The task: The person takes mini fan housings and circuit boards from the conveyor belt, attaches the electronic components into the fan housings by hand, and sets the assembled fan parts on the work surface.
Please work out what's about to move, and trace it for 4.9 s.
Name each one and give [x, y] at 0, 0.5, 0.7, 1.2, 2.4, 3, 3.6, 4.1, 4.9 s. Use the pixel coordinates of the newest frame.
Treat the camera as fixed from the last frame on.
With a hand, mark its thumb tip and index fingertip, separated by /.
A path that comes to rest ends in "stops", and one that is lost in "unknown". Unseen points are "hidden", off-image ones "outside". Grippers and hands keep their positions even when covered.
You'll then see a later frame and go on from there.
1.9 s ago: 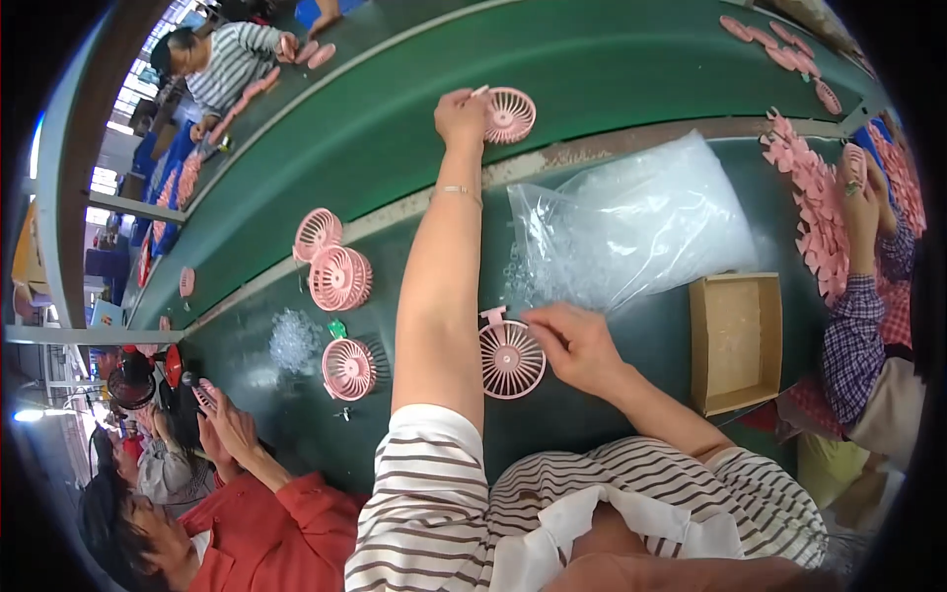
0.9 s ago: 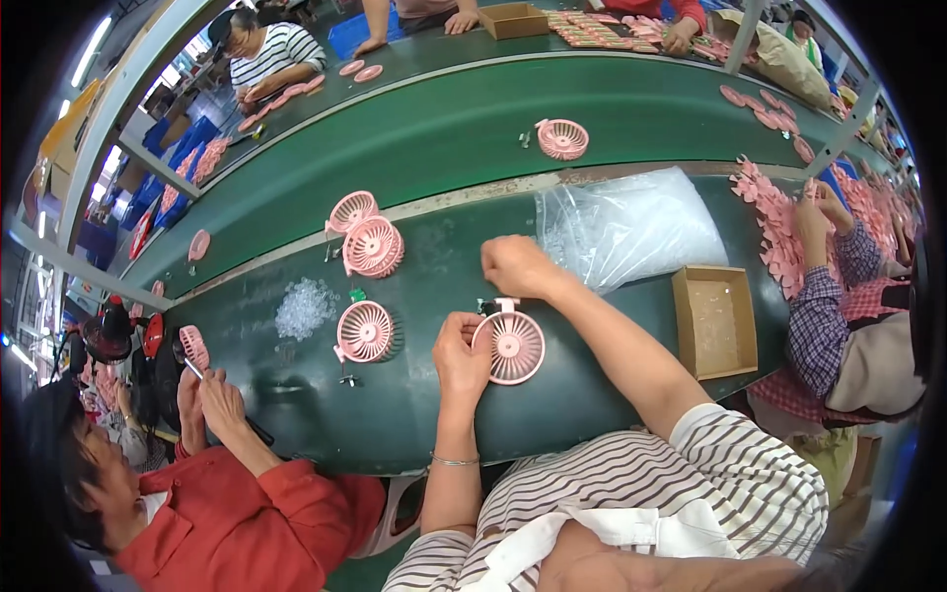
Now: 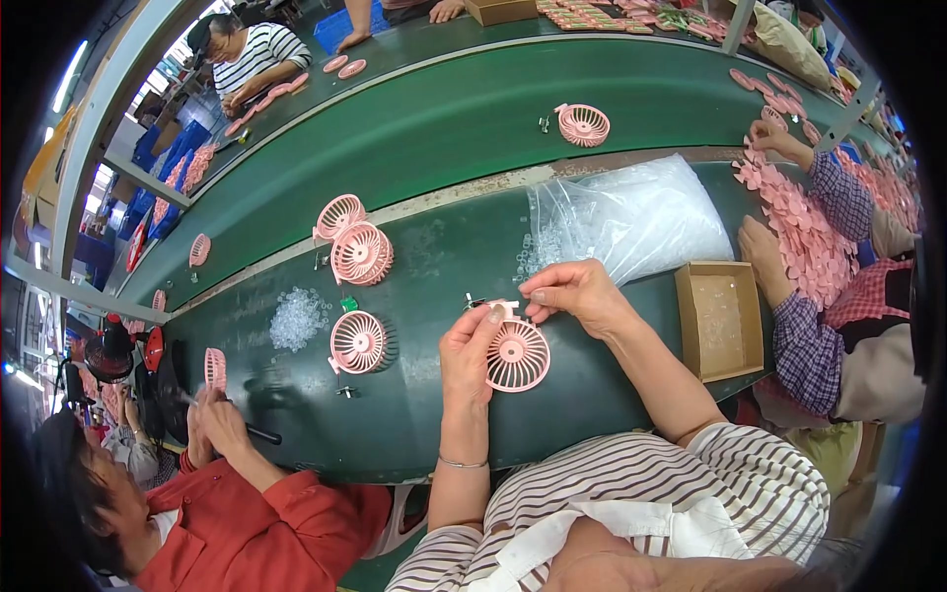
pink fan housing with circuit board: [513, 354] [523, 341] [543, 340] [525, 336] [510, 335] stops
left hand: [494, 311]/[499, 302] [505, 309]/[502, 294] [518, 303]/[515, 291] [505, 310]/[496, 303] [505, 310]/[496, 308] [476, 302]/[472, 285] [475, 303]/[477, 288] [481, 303]/[482, 288] [485, 306]/[483, 291]
right hand: [535, 298]/[528, 290] [539, 290]/[531, 278] [549, 289]/[543, 278] [533, 293]/[525, 274] [528, 304]/[518, 284] [530, 240]/[515, 225] [527, 251]/[530, 247] [521, 252]/[526, 241] [505, 292]/[507, 293]

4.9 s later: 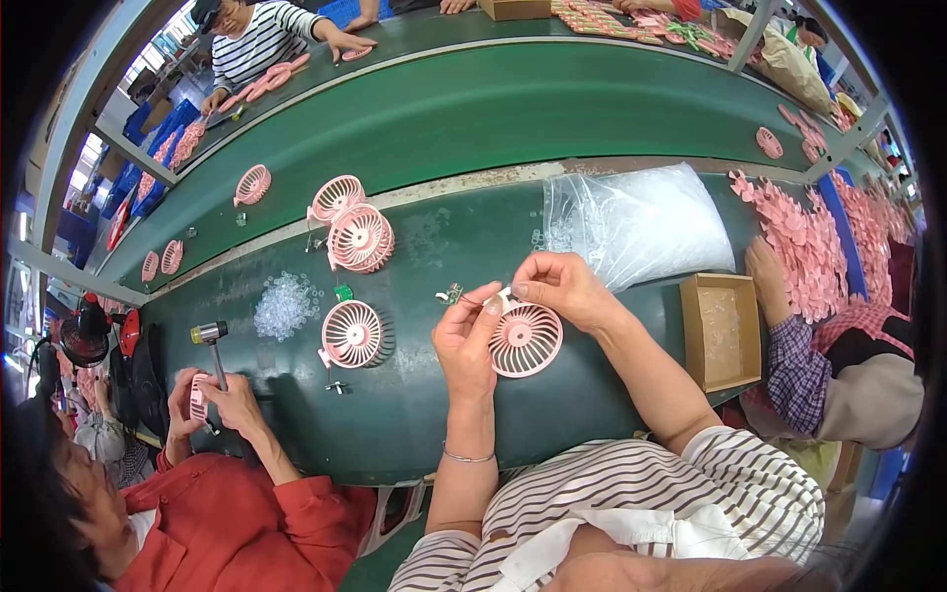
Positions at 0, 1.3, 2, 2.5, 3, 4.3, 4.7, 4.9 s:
pink fan housing with circuit board: [524, 337] [528, 343] [519, 175] [537, 121] [652, 132] stops
pink fan housing with circuit board: [352, 333] [352, 333] [352, 333] [352, 333] [360, 329] [492, 330] [496, 295] [466, 297]
left hand: [494, 301]/[492, 285] [498, 303]/[487, 277] [472, 156]/[466, 146] [501, 129]/[503, 136] [358, 332]/[342, 317] [471, 308]/[466, 300] [473, 301]/[480, 286] [454, 316]/[461, 301]
right hand: [516, 287]/[517, 288] [519, 288]/[508, 280] [601, 276]/[585, 252] [563, 289]/[551, 272] [532, 263]/[529, 256] [551, 297]/[543, 290] stops

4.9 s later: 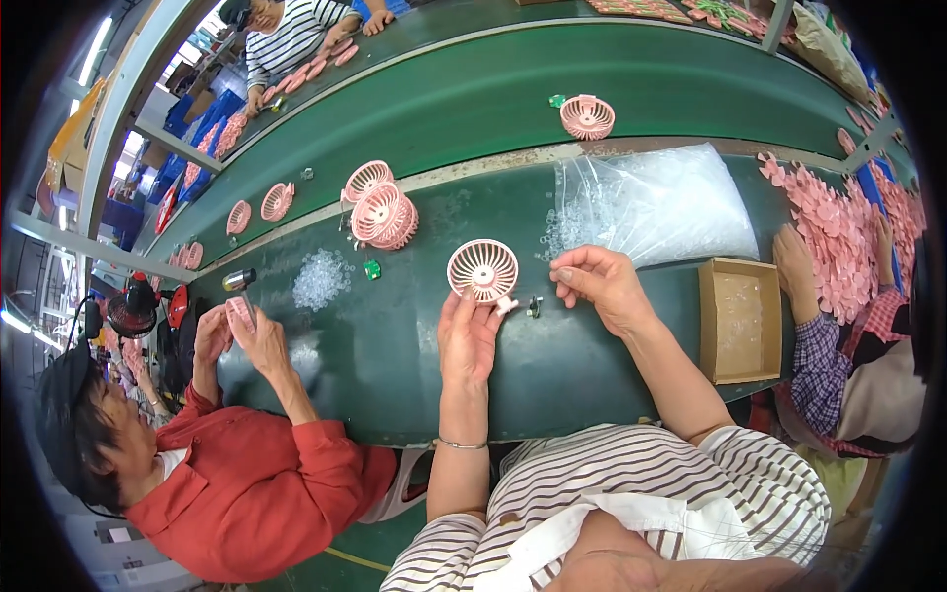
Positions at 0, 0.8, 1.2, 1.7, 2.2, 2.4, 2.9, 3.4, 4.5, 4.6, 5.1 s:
pink fan housing with circuit board: [482, 272] [507, 314] [507, 328] [546, 313] [546, 319] [546, 318] [541, 314] [541, 308] [534, 136] [542, 119] [584, 107]
pink fan housing with circuit board: [277, 201] [277, 201] [277, 201] [277, 201] [277, 201] [277, 201] [277, 201] [277, 201] [277, 201] [277, 201] [416, 111]
left hand: [468, 289]/[478, 275] [511, 315]/[516, 285] [482, 304]/[477, 295] [534, 277]/[529, 251] [540, 288]/[531, 274] [539, 286]/[531, 272] [538, 285]/[530, 273] [534, 285]/[523, 271] [504, 117]/[496, 113] [513, 103]/[503, 99] [397, 156]/[384, 138]
right hand: [562, 271]/[556, 263] [567, 275]/[561, 266] [562, 276]/[558, 266] [562, 257]/[557, 252] [556, 266]/[551, 260] [557, 266]/[551, 260] [555, 274]/[545, 262] [555, 267]/[546, 251] [591, 263]/[575, 251] [576, 277]/[559, 270] [576, 290]/[563, 284]

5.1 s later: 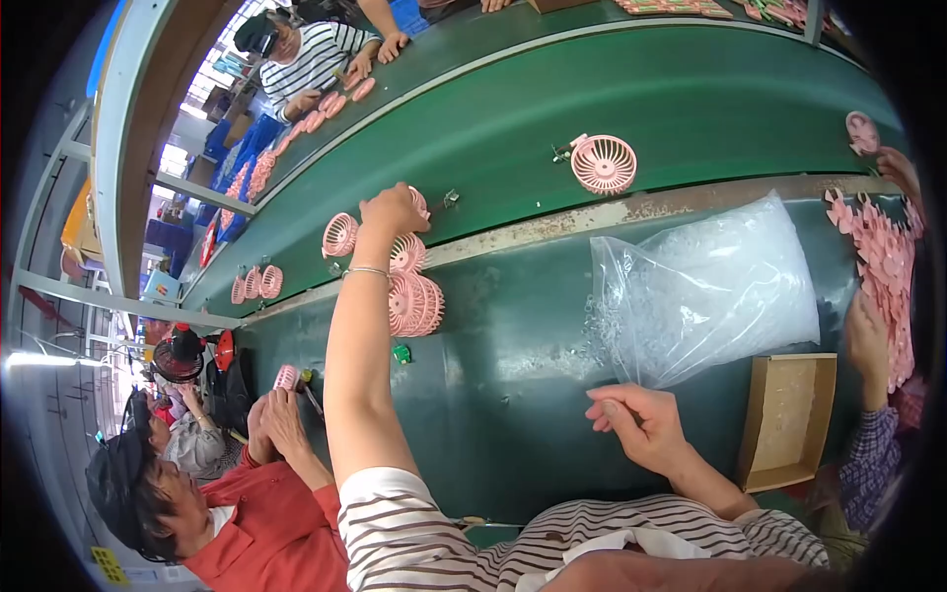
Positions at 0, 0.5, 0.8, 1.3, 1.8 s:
pink fan housing with circuit board: [413, 206] [436, 486] [545, 522] [542, 489] [520, 478]
left hand: [418, 221]/[402, 199] [525, 305]/[489, 255] [536, 418]/[520, 393] [539, 422]/[541, 410] [525, 404]/[529, 400]
right hand: [608, 404]/[595, 395] [594, 408]/[598, 374] [555, 425]/[549, 386] [556, 418]/[556, 391] [561, 382]/[553, 364]

